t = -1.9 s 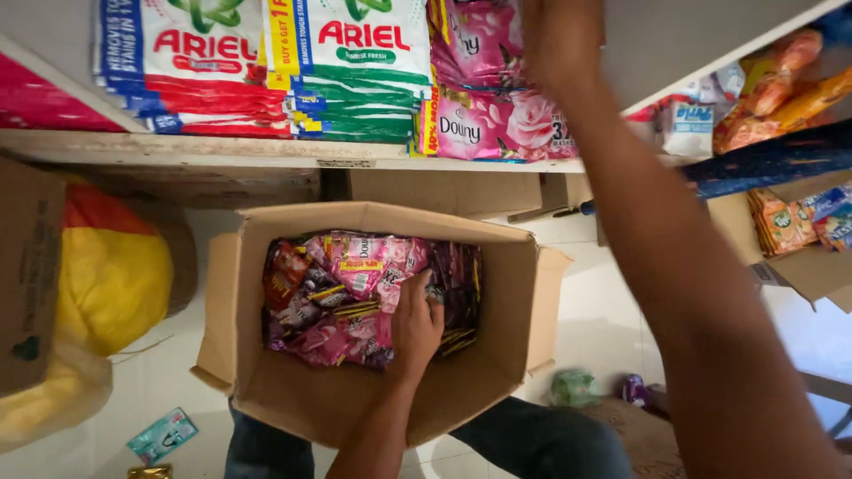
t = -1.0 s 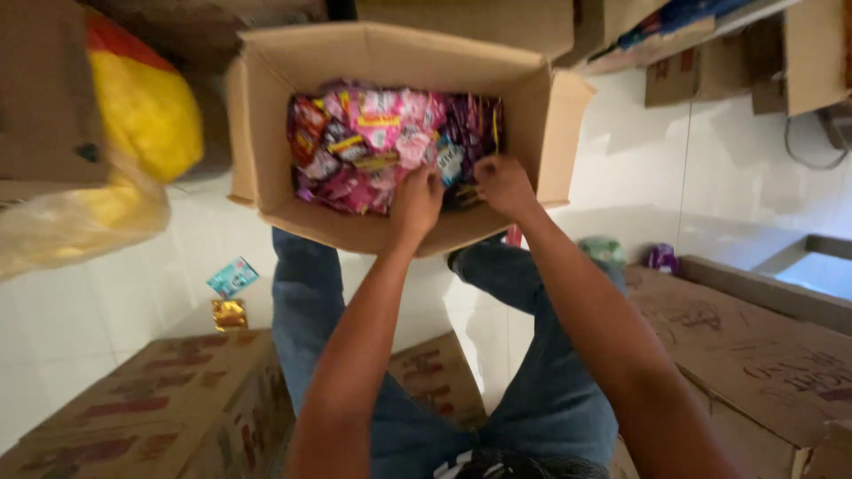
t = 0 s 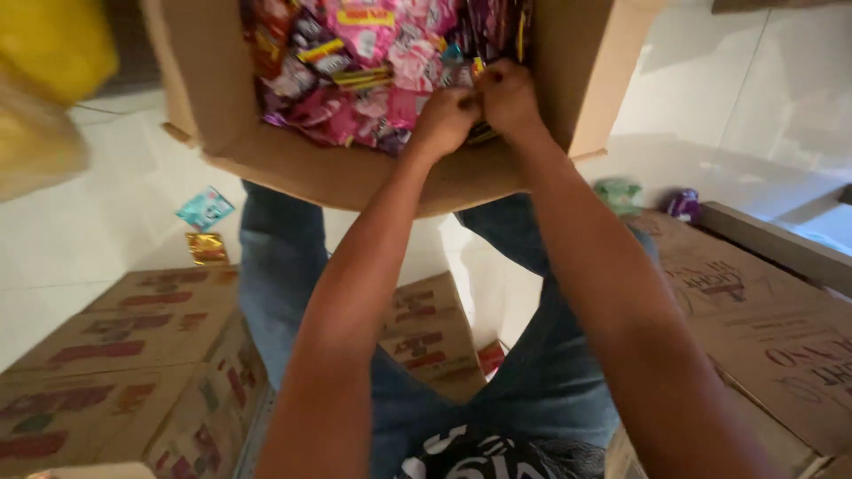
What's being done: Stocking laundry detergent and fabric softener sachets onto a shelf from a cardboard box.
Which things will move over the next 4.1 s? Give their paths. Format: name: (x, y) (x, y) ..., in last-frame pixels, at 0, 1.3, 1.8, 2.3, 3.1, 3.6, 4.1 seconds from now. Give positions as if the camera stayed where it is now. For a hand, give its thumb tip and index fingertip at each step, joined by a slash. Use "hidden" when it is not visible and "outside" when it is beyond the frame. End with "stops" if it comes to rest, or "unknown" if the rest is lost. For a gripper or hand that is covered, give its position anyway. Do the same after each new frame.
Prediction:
purple Downy sachet with yellow top: (477, 90) outside hidden hidden outside hidden hidden
left hand: (470, 105)/(471, 96) outside unknown
right hand: (480, 77)/(482, 80) outside unknown

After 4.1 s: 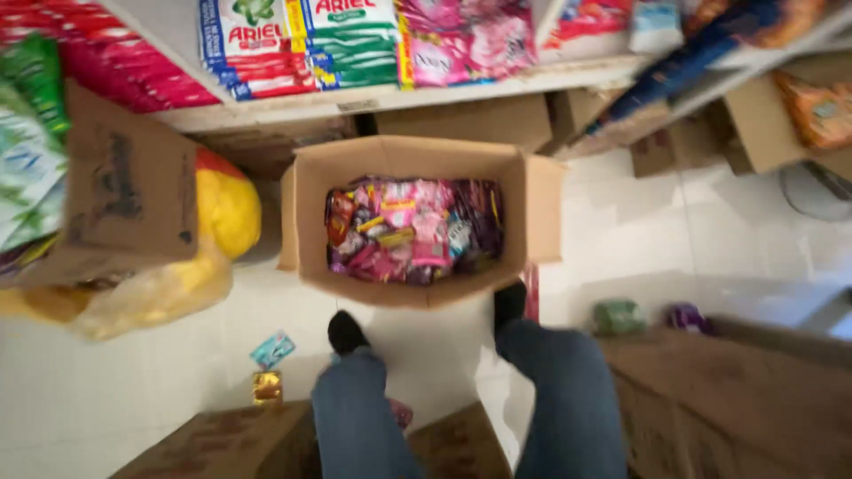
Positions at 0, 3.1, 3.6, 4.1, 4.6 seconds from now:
right hand: (616, 291)/(611, 286) outside outside (653, 462)/(650, 467) (472, 246)/(472, 240)

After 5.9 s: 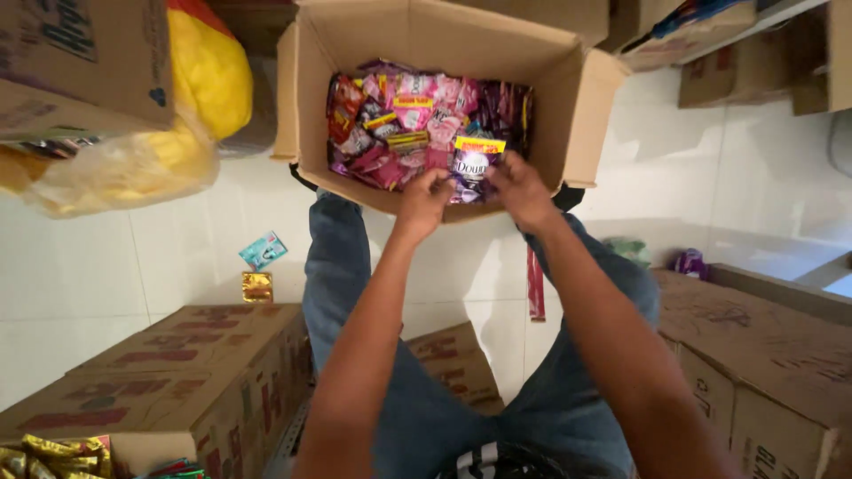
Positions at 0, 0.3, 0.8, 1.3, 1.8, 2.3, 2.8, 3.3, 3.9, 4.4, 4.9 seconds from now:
purple Downy sachet with yellow top: (474, 168) (481, 176) (510, 111) outside outside outside hidden hidden hidden hidden hidden
left hand: (455, 182)/(453, 178) (457, 186)/(455, 181) (477, 121)/(473, 111) outside outside (471, 154)/(460, 159) (459, 165)/(444, 175) (458, 170)/(440, 178) (456, 173)/(441, 179) (463, 170)/(447, 181) (462, 170)/(446, 181)
right hand: (489, 168)/(485, 160) (498, 184)/(497, 175) (530, 125)/(530, 114) outside outside (493, 153)/(502, 161) (484, 159)/(497, 171) (479, 170)/(495, 180) (482, 172)/(496, 186) (488, 168)/(500, 182) (490, 167)/(503, 181)

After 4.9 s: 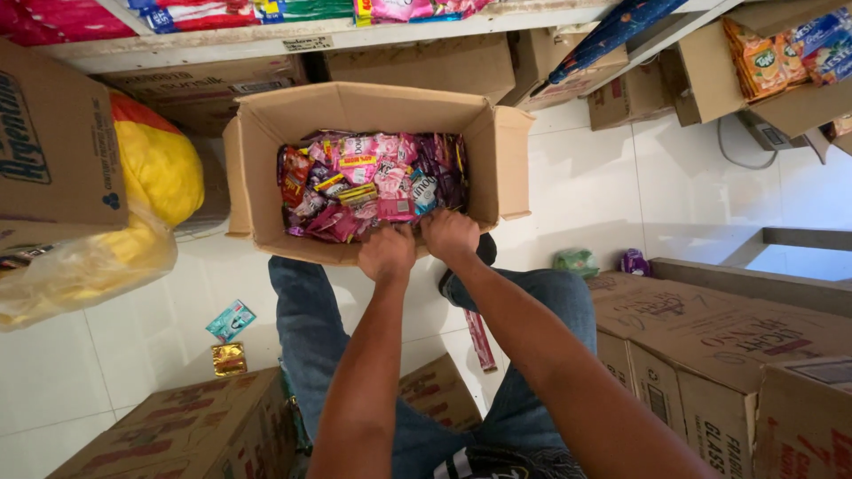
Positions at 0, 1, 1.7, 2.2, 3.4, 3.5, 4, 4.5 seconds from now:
purple Downy sachet with yellow top: hidden hidden hidden hidden (455, 189) (455, 190) (442, 203) (437, 194)
left hand: (401, 223)/(390, 234) (401, 223)/(389, 234) (400, 226)/(388, 235) (399, 225)/(388, 235) (442, 194)/(442, 192) (449, 202)/(447, 198) (417, 186)/(413, 168) (424, 219)/(417, 198)
right hand: (426, 216)/(440, 226) (426, 217)/(440, 224) (428, 218)/(438, 228) (427, 218)/(438, 227) (461, 188)/(464, 176) (457, 188)/(466, 179) (456, 192)/(443, 181) (454, 204)/(450, 203)

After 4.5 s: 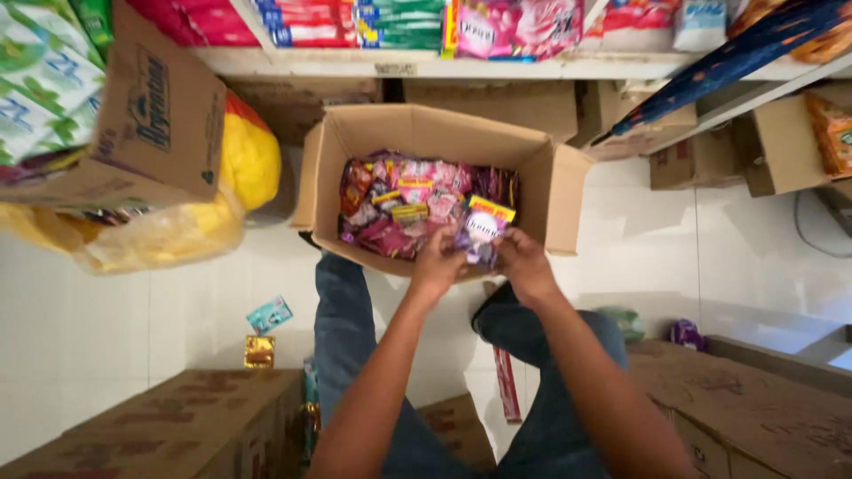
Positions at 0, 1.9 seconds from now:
right hand: (497, 241)/(493, 240) (486, 221)/(488, 211)

